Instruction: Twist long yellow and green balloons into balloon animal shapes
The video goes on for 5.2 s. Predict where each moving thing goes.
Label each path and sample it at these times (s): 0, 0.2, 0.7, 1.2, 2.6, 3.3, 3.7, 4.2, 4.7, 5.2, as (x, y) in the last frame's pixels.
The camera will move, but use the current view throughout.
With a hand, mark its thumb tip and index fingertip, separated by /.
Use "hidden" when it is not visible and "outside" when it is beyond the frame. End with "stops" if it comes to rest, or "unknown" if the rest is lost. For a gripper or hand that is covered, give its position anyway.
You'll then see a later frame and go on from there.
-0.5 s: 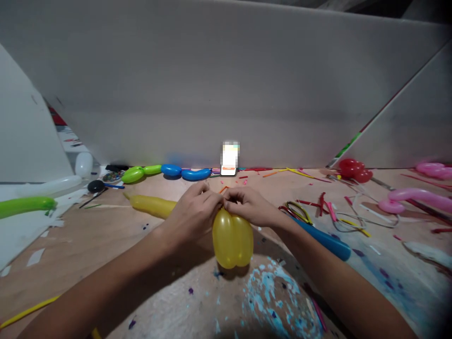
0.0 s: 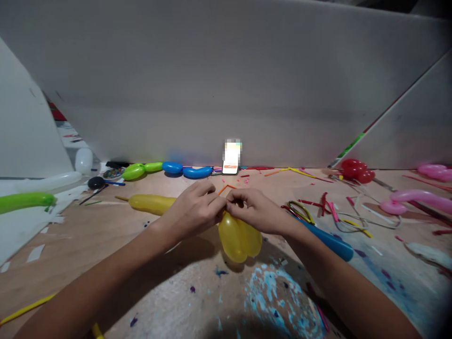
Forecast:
long yellow twisted balloon: (226, 217) (226, 215) (225, 215) (224, 218) (220, 212) (219, 213) (219, 214) (216, 216) (216, 218) (212, 212)
left hand: (223, 204)/(218, 208) (222, 202)/(222, 204) (225, 205)/(227, 205) (225, 203)/(230, 204) (228, 206)/(228, 205) (220, 203)/(224, 204) (221, 206)/(220, 210) (225, 203)/(224, 208) (229, 201)/(227, 207) (223, 194)/(221, 201)
right hand: (227, 205)/(227, 212) (228, 204)/(223, 209) (231, 208)/(228, 211) (230, 210)/(229, 212) (231, 204)/(229, 209) (228, 200)/(226, 207) (229, 204)/(229, 209) (230, 205)/(228, 206) (231, 203)/(231, 207) (233, 199)/(229, 202)

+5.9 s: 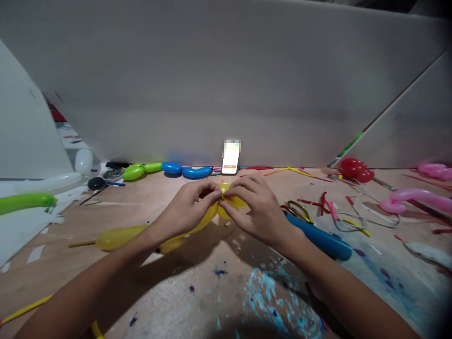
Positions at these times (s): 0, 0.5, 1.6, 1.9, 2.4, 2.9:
long yellow twisted balloon: (213, 210) (218, 205) (215, 202) (222, 205) (218, 199) (271, 161)
left hand: (221, 192)/(221, 199) (219, 199)/(219, 199) (212, 189)/(213, 193) (234, 195)/(230, 196) (251, 201)/(239, 188) (251, 188)/(240, 164)
right hand: (226, 202)/(223, 199) (227, 200)/(220, 199) (236, 217)/(236, 214) (243, 193)/(240, 191) (256, 209)/(249, 175) (258, 170)/(255, 161)

